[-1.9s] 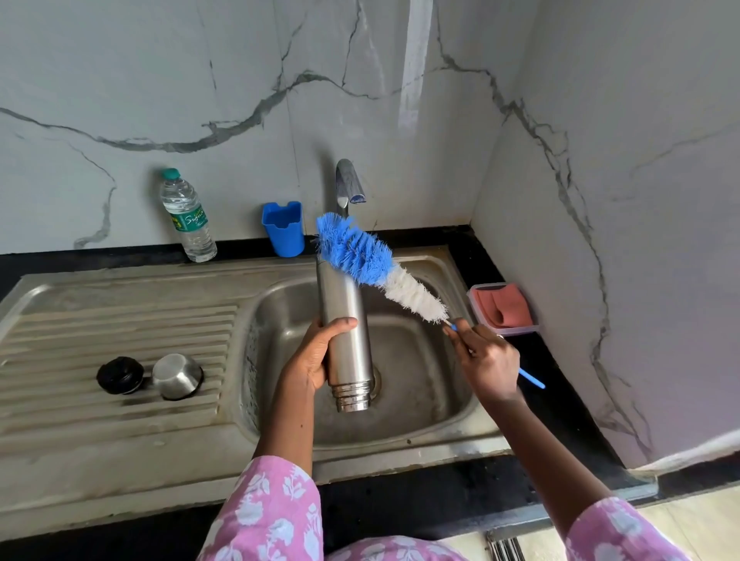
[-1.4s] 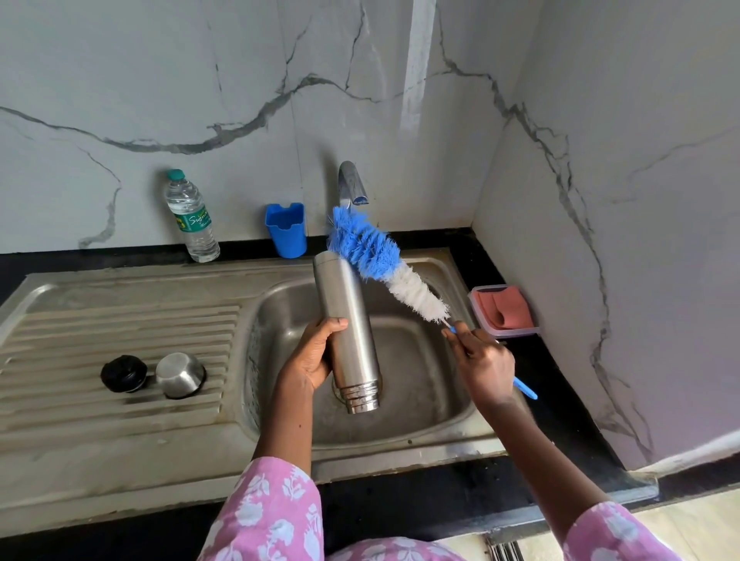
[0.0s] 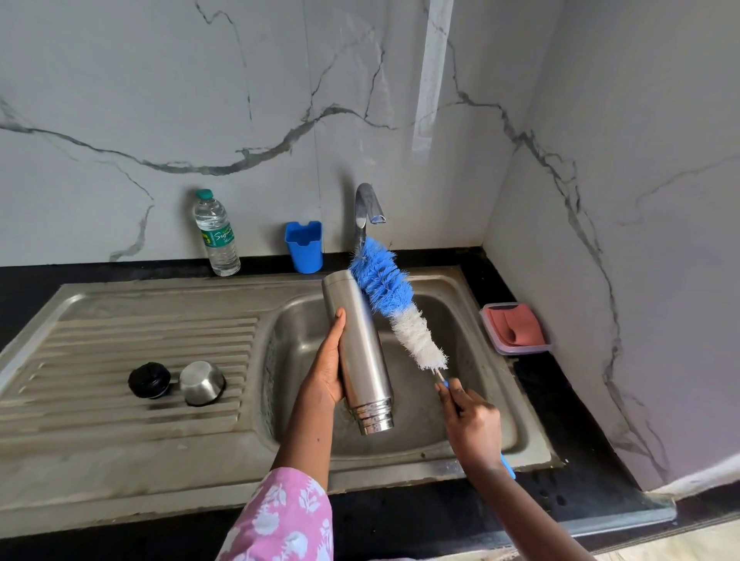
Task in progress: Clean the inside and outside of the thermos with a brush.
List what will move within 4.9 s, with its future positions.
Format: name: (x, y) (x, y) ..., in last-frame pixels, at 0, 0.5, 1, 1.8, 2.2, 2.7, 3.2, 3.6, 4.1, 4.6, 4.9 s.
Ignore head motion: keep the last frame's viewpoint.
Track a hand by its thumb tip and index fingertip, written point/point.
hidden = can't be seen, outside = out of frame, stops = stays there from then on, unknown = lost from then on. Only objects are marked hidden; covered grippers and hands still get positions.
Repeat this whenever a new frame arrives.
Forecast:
stainless steel thermos: (358, 350) (348, 346) (348, 347) (341, 345) (341, 334) (352, 331) (347, 337) (338, 340) (329, 342) stops
blue and white bottle brush: (420, 341) (419, 355) (425, 352) (436, 368) (439, 354) (441, 343) (452, 356) (459, 357) (449, 363) (440, 367) (456, 364)
left hand: (350, 312)/(372, 333) (328, 308)/(358, 325) (305, 307)/(353, 327) (303, 301)/(343, 315) (324, 297)/(352, 307) (335, 297)/(356, 314) (329, 303)/(350, 321) (319, 306)/(344, 322) (327, 309)/(339, 324) (319, 316)/(348, 320) (322, 308)/(339, 322)
right hand: (445, 383)/(445, 392) (455, 388)/(457, 392) (460, 380)/(463, 378) (475, 387)/(475, 381) (473, 377)/(474, 377) (476, 367)/(478, 367) (489, 374)/(491, 373) (499, 364)/(503, 370) (489, 371)/(492, 381) (484, 369)/(490, 376) (498, 369)/(499, 375)

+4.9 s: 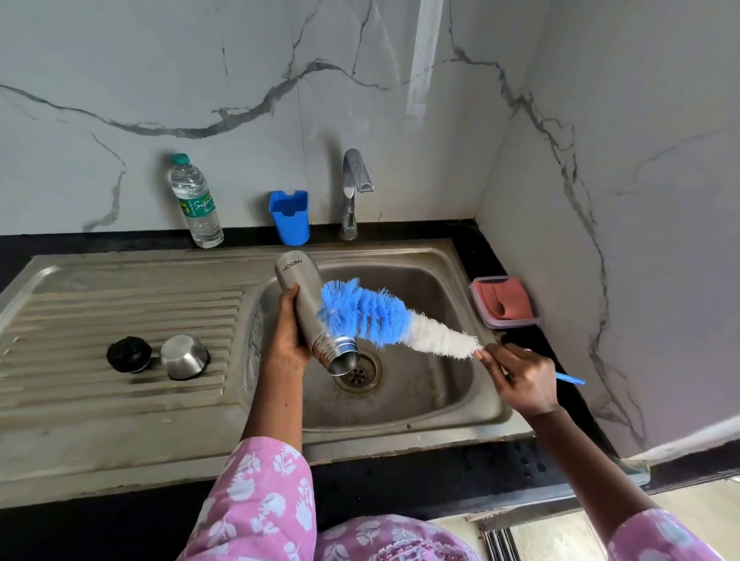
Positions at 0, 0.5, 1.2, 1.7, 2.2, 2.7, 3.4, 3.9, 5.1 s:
stainless steel thermos: (316, 312) (325, 314) (340, 319) (343, 322) (342, 324) (341, 321) (346, 322) (340, 319) (322, 320)
blue and white bottle brush: (443, 338) (437, 330) (440, 346) (437, 328) (432, 302) (430, 299) (424, 294) (422, 303) (436, 335)
left hand: (306, 281)/(325, 295) (308, 284)/(335, 291) (325, 291)/(352, 308) (315, 284)/(350, 305) (349, 308)/(352, 314) (344, 300)/(347, 305) (340, 301)/(352, 310) (329, 281)/(347, 300) (320, 286)/(338, 297)
right hand: (485, 343)/(486, 348) (477, 336)/(477, 339) (480, 347)/(483, 346) (474, 331)/(479, 333) (464, 314)/(472, 321) (460, 313)/(470, 327) (453, 316)/(461, 323) (453, 321)/(459, 325) (473, 340)/(477, 340)

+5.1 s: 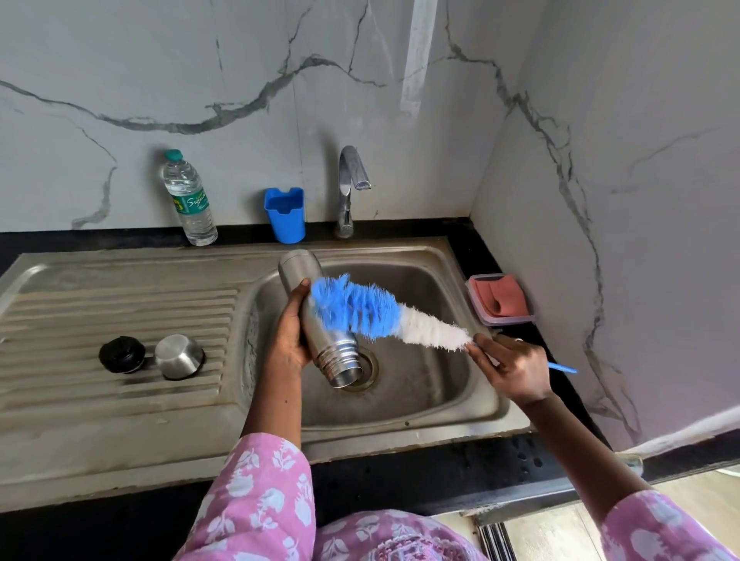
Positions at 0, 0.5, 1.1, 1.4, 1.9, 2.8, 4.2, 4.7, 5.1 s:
stainless steel thermos: (320, 318) (314, 315) (313, 313) (320, 312) (317, 312) (334, 309) (338, 321) (336, 315) (330, 316)
blue and white bottle brush: (435, 332) (434, 330) (427, 335) (437, 327) (431, 333) (426, 302) (431, 304) (423, 313) (425, 320)
left hand: (318, 284)/(336, 295) (305, 281)/(328, 292) (287, 289)/(323, 293) (292, 285)/(318, 292) (301, 284)/(336, 284) (305, 277)/(341, 296) (343, 297)/(348, 305) (326, 290)/(334, 299) (315, 283)/(335, 300)
right hand: (472, 337)/(475, 337) (470, 334)/(475, 336) (467, 342)/(470, 340) (473, 334)/(478, 334) (470, 339)/(474, 339) (461, 316)/(466, 321) (466, 318)/(470, 326) (457, 326)/(463, 334) (457, 332)/(465, 337)

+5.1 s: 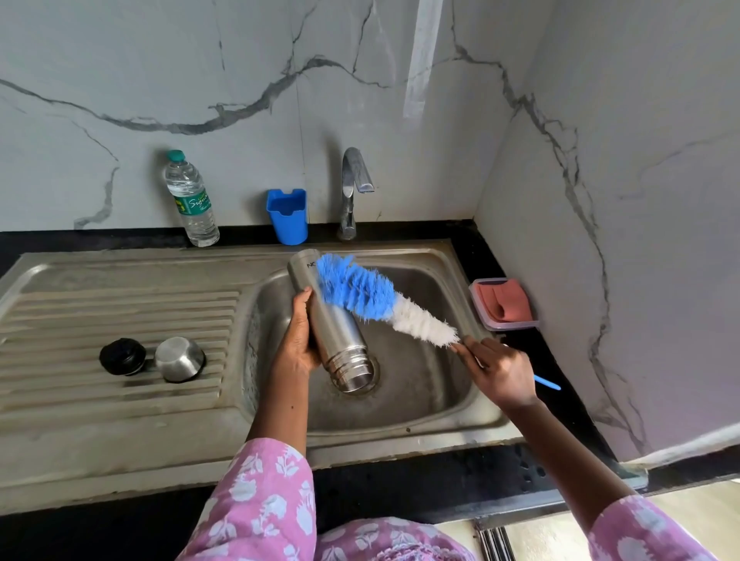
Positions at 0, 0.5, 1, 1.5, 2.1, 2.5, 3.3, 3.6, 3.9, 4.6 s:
stainless steel thermos: (331, 320) (330, 318) (319, 322) (315, 323) (315, 311) (308, 310) (341, 317) (322, 319) (338, 321) (342, 301)
blue and white bottle brush: (427, 325) (425, 330) (431, 349) (436, 352) (435, 340) (438, 348) (421, 297) (430, 325) (422, 307) (447, 274)
left hand: (315, 287)/(335, 304) (309, 280)/(335, 298) (318, 291)/(337, 301) (300, 294)/(328, 304) (308, 284)/(336, 295) (294, 285)/(333, 293) (348, 307)/(352, 299) (325, 306)/(331, 301) (342, 312)/(349, 303) (358, 323)/(331, 272)
right hand: (460, 337)/(467, 342) (461, 341)/(468, 345) (470, 355)/(473, 353) (475, 355)/(477, 352) (472, 351)/(472, 347) (476, 356)/(476, 352) (454, 320)/(457, 324) (465, 341)/(467, 341) (456, 329)/(459, 330) (480, 293)/(488, 294)

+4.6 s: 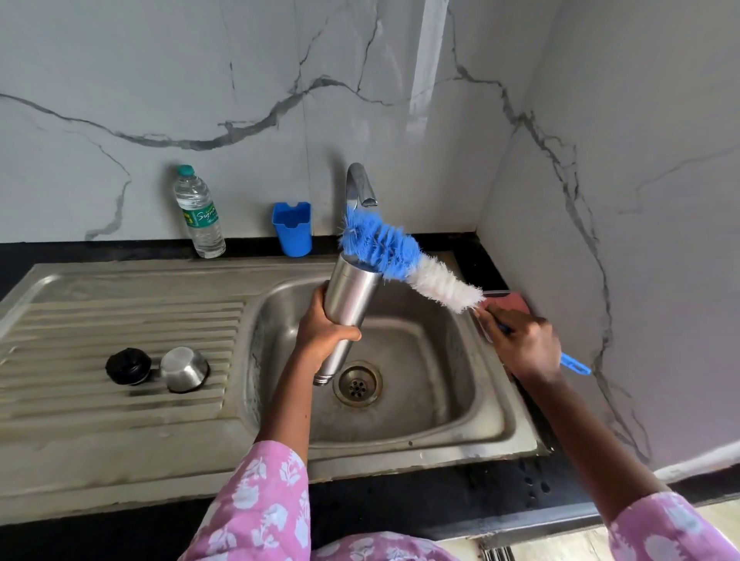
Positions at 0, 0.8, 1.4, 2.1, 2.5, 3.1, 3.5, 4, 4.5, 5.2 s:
stainless steel thermos: (345, 312) (337, 292) (322, 286) (343, 282) (342, 272) (349, 280) (352, 280) (354, 277) (338, 275) (326, 273)
blue and white bottle brush: (449, 287) (475, 282) (481, 290) (479, 285) (452, 276) (445, 272) (464, 275) (474, 281) (479, 279) (464, 280)
left hand: (361, 334)/(334, 284) (346, 315)/(336, 256) (333, 307)/(326, 248) (357, 309)/(344, 263) (363, 292)/(341, 253) (368, 296)/(349, 261) (369, 300)/(351, 260) (363, 310)/(351, 257) (335, 310)/(332, 246) (330, 309)/(313, 250)
right hand: (481, 305)/(490, 307) (514, 295)/(521, 299) (520, 303)/(532, 300) (520, 299)/(527, 303) (488, 299)/(492, 324) (480, 291)/(492, 299) (495, 300)/(503, 308) (512, 307)/(514, 316) (520, 300)/(521, 309) (508, 290)/(516, 297)

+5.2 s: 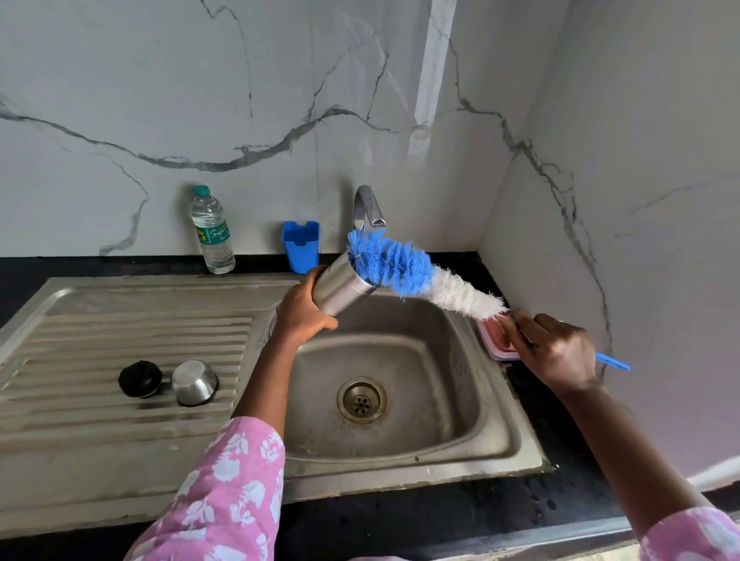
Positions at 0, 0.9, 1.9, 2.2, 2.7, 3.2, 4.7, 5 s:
stainless steel thermos: (336, 290) (285, 274) (49, 325) (62, 325) (56, 330) (55, 331) (35, 345) (35, 345)
blue and white bottle brush: (471, 298) (440, 288) (114, 281) (98, 280) (93, 282) (93, 286) (381, 180) (352, 160)
left hand: (341, 325)/(324, 268) (301, 302)/(268, 256) (88, 330)/(9, 316) (96, 325)/(33, 314) (93, 333)/(23, 325) (91, 336)/(19, 327) (294, 260)/(267, 244) (303, 254)/(280, 241)
right hand: (512, 307)/(520, 315) (467, 310)/(470, 325) (126, 341)/(102, 324) (112, 343)/(92, 325) (105, 342)/(87, 324) (102, 344)/(87, 326) (376, 175)/(382, 174) (364, 168)/(364, 163)

